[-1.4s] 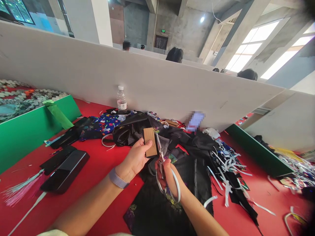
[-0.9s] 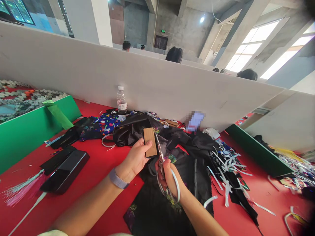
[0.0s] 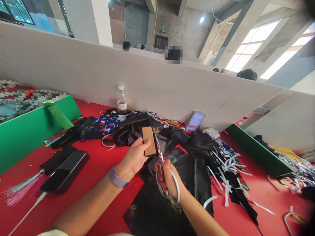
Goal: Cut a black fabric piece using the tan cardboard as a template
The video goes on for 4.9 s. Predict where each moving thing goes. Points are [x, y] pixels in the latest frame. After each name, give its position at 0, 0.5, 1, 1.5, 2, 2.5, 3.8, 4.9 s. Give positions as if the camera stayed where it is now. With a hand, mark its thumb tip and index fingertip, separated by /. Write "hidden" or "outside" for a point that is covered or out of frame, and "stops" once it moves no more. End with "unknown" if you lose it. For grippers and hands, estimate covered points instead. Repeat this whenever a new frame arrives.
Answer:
tan cardboard template with black fabric piece: [149, 141] [150, 142] [151, 143] [152, 144] [152, 145] [153, 145] [142, 136] [154, 149]
white-handled metal scissors: [162, 163] [162, 163] [163, 162] [163, 162] [164, 161] [164, 161] [164, 162] [168, 155]
left hand: [155, 140]/[152, 138] [155, 141]/[154, 138] [155, 142]/[154, 141] [157, 143]/[155, 142] [156, 144]/[156, 141] [158, 145]/[157, 143] [146, 135]/[144, 132] [160, 148]/[157, 148]
right hand: [166, 158]/[156, 171] [167, 158]/[156, 171] [168, 157]/[156, 170] [168, 157]/[157, 170] [169, 156]/[157, 170] [169, 156]/[158, 169] [160, 164]/[161, 174] [159, 156]/[162, 152]

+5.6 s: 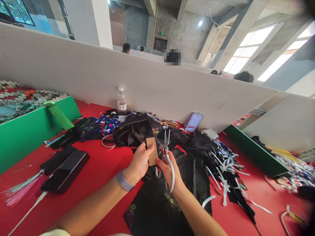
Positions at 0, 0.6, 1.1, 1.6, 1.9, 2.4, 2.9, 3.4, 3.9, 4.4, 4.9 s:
tan cardboard template with black fabric piece: [152, 151] [143, 141] [144, 142] [148, 146] [149, 147] [149, 148] [149, 148] [149, 148] stops
white-handled metal scissors: [166, 156] [160, 158] stops
left hand: [158, 144]/[156, 142] [148, 135]/[147, 133] [150, 136]/[148, 134] [153, 139]/[151, 136] [155, 141]/[152, 139] [155, 141]/[152, 139] [155, 142]/[153, 139] [156, 142]/[154, 139] stops
right hand: [156, 159]/[160, 152] [158, 157]/[154, 166] [159, 157]/[153, 167] [163, 156]/[153, 167] [164, 156]/[154, 167] [163, 156]/[154, 169] [164, 156]/[154, 168] [162, 156]/[155, 169] [165, 155]/[155, 166] stops

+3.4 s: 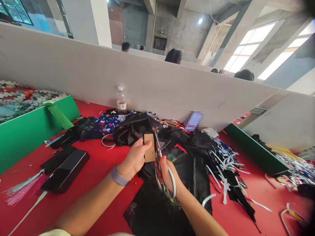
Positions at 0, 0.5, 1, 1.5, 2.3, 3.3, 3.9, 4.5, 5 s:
right hand: [162, 155]/[155, 168] [165, 154]/[155, 166] [164, 155]/[155, 167] [165, 154]/[156, 166] [166, 155]/[157, 166] [166, 154]/[158, 167] [170, 152]/[157, 165] stops

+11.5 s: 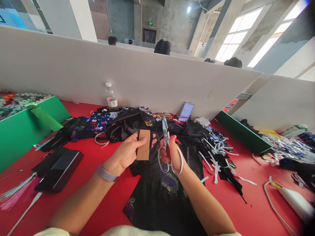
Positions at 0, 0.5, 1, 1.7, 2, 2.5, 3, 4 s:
tan cardboard template with black fabric piece: [143, 145] [142, 140] [145, 142] [144, 146] [150, 155] [150, 156] [150, 157] [136, 144]
white-handled metal scissors: [167, 142] [159, 142] [161, 143] [169, 135] [168, 138] [164, 141] [163, 142] [167, 148]
left hand: [150, 138]/[151, 133] [145, 134]/[148, 129] [148, 135]/[151, 131] [150, 140]/[153, 136] [158, 152]/[161, 148] [159, 154]/[160, 153] [159, 153]/[160, 155] [146, 138]/[148, 139]
right hand: [173, 134]/[161, 147] [150, 147]/[151, 144] [149, 149]/[152, 143] [159, 141]/[159, 139] [158, 146]/[161, 137] [159, 149]/[157, 140] [159, 150]/[158, 141] [161, 156]/[164, 152]

